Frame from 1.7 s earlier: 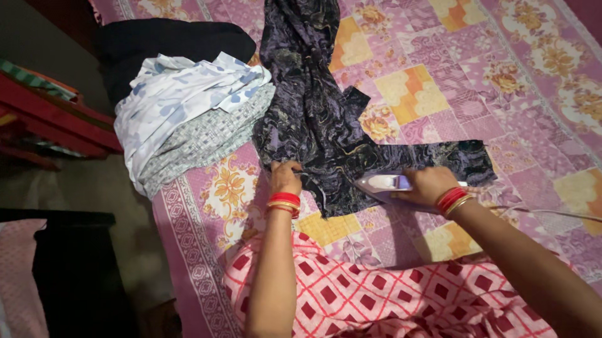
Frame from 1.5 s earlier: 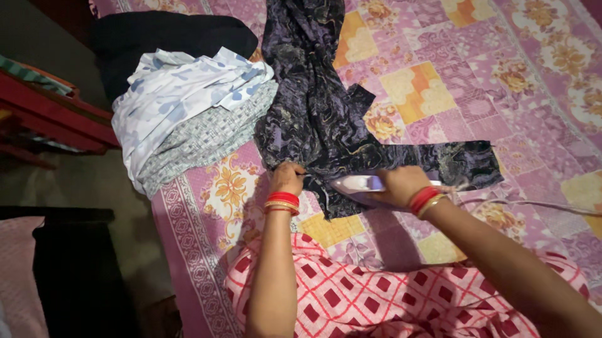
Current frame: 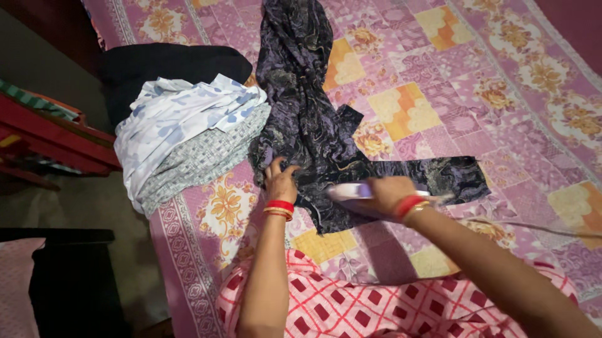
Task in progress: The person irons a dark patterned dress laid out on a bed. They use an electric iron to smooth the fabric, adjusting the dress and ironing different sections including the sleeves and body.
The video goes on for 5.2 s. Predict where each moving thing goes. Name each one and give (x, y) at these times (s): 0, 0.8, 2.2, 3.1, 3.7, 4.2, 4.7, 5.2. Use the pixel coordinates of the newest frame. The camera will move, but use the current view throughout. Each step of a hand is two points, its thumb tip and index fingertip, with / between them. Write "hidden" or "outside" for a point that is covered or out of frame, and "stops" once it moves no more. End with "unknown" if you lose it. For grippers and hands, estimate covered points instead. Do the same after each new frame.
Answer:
purple and white electric iron: (371, 199) (342, 186) (383, 194) (386, 188) (402, 192) (400, 209) (394, 204) (401, 199)
left hand: (292, 182)/(299, 170) (297, 178)/(289, 162) (345, 229)/(342, 189) (347, 228)/(341, 188) (360, 215)/(341, 185) (359, 221)/(338, 194) (361, 217)/(338, 194) (371, 222)/(340, 195)
right hand: (353, 204)/(372, 191) (330, 190)/(346, 178) (376, 194)/(395, 186) (378, 182)/(396, 177) (391, 187)/(412, 185) (402, 197)/(404, 197) (390, 191)/(389, 196) (402, 180)/(399, 194)

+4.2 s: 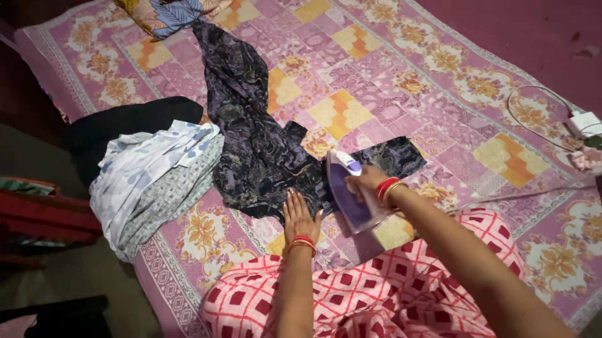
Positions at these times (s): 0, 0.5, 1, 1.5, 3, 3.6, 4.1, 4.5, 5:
purple and white electric iron: (351, 190) (343, 186) (348, 180) (357, 178) (395, 181) (404, 174) (409, 161) (431, 167) (425, 160)
right hand: (347, 178)/(352, 179) (336, 176)/(337, 181) (343, 164)/(346, 177) (353, 160)/(357, 176) (396, 161)/(398, 182) (405, 155)/(406, 178) (410, 139)/(410, 160) (429, 148)/(429, 164) (425, 141)/(428, 158)

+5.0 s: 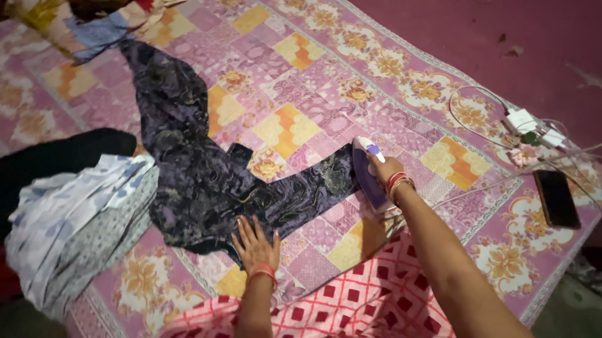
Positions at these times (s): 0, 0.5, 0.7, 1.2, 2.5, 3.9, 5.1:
purple and white electric iron: (372, 173) (388, 173) (353, 186) (299, 223) (259, 250) (258, 243) (255, 212)
dark patterned dress: (200, 169) (196, 178) (200, 188) (210, 193) (221, 190) (204, 190) (205, 189)
left hand: (277, 231)/(251, 215) (234, 267)/(227, 259) (236, 263)/(229, 258) (239, 271)/(236, 254) (233, 254)/(232, 253) (233, 248)/(235, 246) (268, 256)/(265, 254)
right hand: (369, 153)/(374, 170) (379, 161)/(389, 172) (353, 189)/(356, 185) (292, 232)/(301, 210) (249, 266)/(257, 243) (247, 254)/(266, 233) (241, 215)/(258, 199)

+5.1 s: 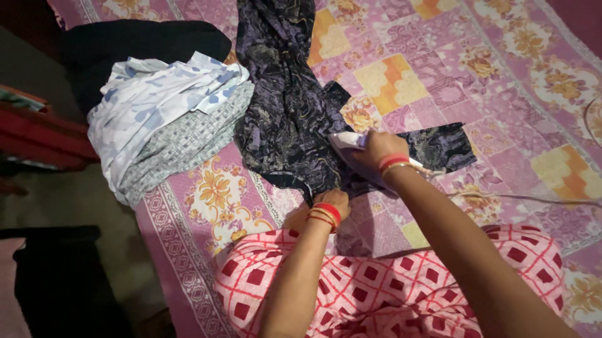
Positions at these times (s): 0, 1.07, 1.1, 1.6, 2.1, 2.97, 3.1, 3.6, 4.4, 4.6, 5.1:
purple and white electric iron: (364, 157) (383, 153) (383, 154) (418, 165) (437, 171) (449, 167) (460, 178) (469, 153) (488, 160) (490, 161) (552, 160)
dark patterned dress: (290, 117) (290, 112) (290, 112) (291, 106) (293, 106) (293, 100) (290, 103) (293, 99) (295, 97) stops
left hand: (344, 205)/(339, 202) (351, 200)/(346, 199) (351, 200)/(346, 199) (350, 200)/(345, 201) (351, 198)/(346, 198) (350, 195)/(346, 195) (351, 195)/(347, 195) (354, 193)/(349, 193) (349, 191)/(343, 191) (348, 190)/(341, 189) (359, 216)/(350, 187)
right hand: (350, 155)/(371, 145) (375, 150)/(394, 145) (375, 152)/(394, 147) (407, 159)/(427, 153) (425, 161)/(447, 159) (439, 152)/(458, 149) (448, 163)/(469, 164) (460, 135)/(484, 142) (477, 145)/(501, 149) (479, 147)/(503, 149) (531, 145)/(554, 146)

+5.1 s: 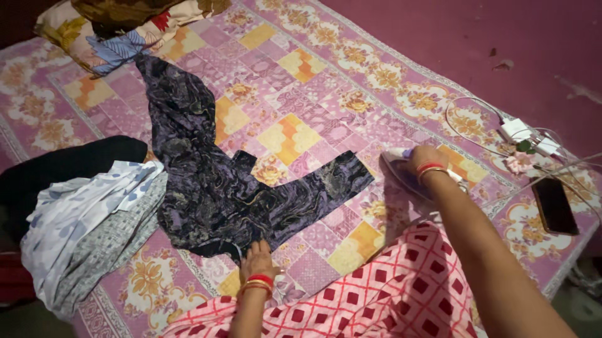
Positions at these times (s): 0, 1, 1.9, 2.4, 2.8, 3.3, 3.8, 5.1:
purple and white electric iron: (414, 172) (410, 132) (405, 135) stops
dark patterned dress: (205, 176) (205, 176) (205, 197) (222, 216) (224, 221) (239, 213) (324, 192) (255, 216)
left hand: (281, 271)/(265, 247) (279, 264)/(265, 245) (260, 260)/(255, 259) (315, 319)/(317, 312) (325, 326)/(337, 307) (366, 235)/(370, 219) (373, 147)/(386, 136) (305, 242)/(295, 234)
right hand: (395, 165)/(415, 160) (409, 143)/(414, 137) (348, 230)/(344, 225) (319, 282)/(317, 289) (328, 269)/(322, 264) (373, 248)/(362, 235) (322, 235)/(339, 198) (309, 248)/(308, 238)

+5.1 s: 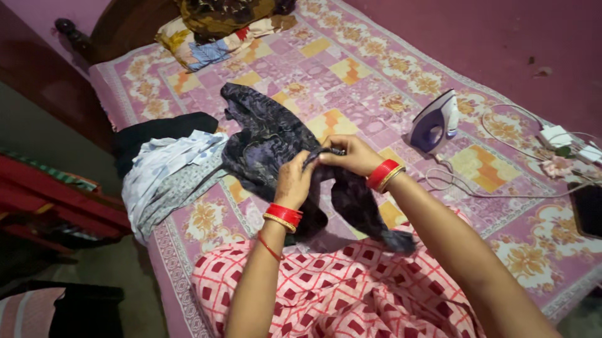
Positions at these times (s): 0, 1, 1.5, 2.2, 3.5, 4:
dark patterned dress: (287, 150) (213, 188) (234, 179) (238, 163) (233, 171) (233, 171)
left hand: (318, 158)/(312, 156) (106, 158)/(102, 155) (264, 167)/(262, 165) (286, 145)/(280, 134) (322, 178)/(319, 160) (316, 168)/(309, 151)
right hand: (321, 163)/(321, 159) (320, 189)/(323, 182) (384, 171)/(385, 170) (378, 176)/(389, 159) (310, 167)/(322, 153) (359, 161)/(379, 151)

